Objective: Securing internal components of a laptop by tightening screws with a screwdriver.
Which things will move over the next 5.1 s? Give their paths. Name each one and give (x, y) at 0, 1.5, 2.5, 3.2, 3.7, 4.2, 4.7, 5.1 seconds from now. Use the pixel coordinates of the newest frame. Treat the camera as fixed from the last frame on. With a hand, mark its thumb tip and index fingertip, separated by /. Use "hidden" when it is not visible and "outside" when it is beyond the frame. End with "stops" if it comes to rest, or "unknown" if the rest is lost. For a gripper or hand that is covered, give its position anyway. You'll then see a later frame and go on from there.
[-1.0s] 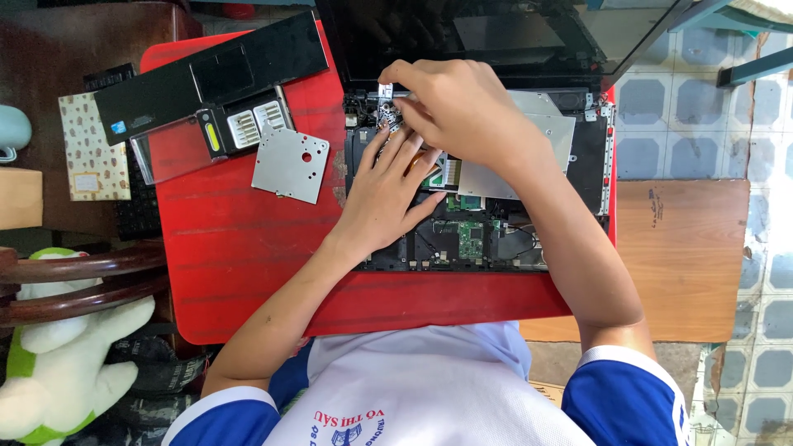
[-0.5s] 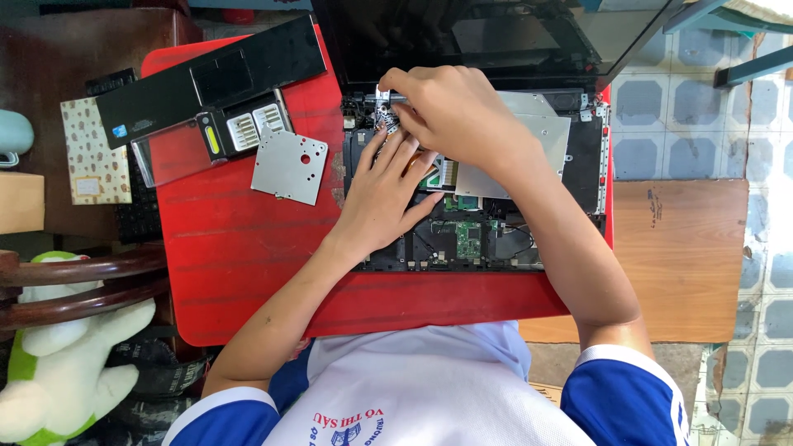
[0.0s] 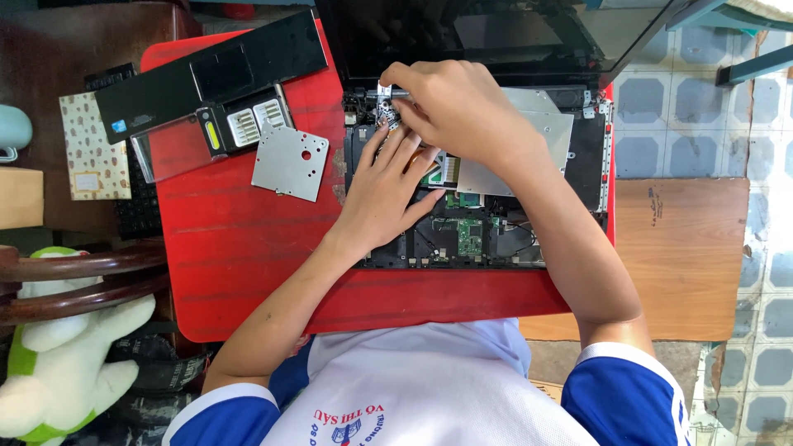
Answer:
right hand: (405, 96)/(388, 82) (402, 98)/(388, 80) (386, 99)/(396, 100) (402, 100)/(375, 72) (397, 99)/(377, 73) (405, 101)/(376, 75) (394, 102)/(375, 80) (378, 104)/(376, 76)

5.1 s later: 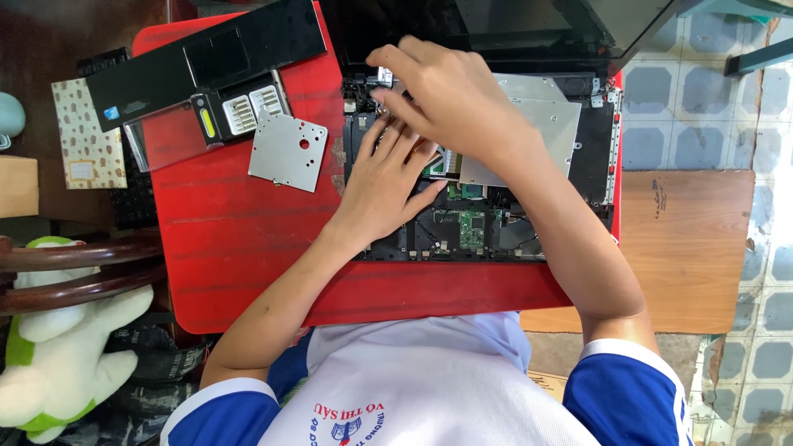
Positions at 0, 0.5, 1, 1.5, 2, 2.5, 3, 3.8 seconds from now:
small precision screwdriver: (382, 89) (386, 97) (382, 100) hidden hidden hidden (369, 91) (364, 87)
left hand: (446, 178)/(434, 138) (446, 176)/(435, 135) (447, 177)/(433, 138) (445, 179)/(433, 138) (435, 182)/(428, 146) (435, 180)/(423, 157) (445, 179)/(435, 139) (444, 178)/(434, 138)
right hand: (378, 89)/(376, 59) (406, 88)/(381, 63) (395, 100)/(374, 78) (402, 111)/(373, 92) (376, 110)/(356, 94) (387, 97)/(360, 89) (378, 95)/(355, 67) (371, 87)/(366, 73)

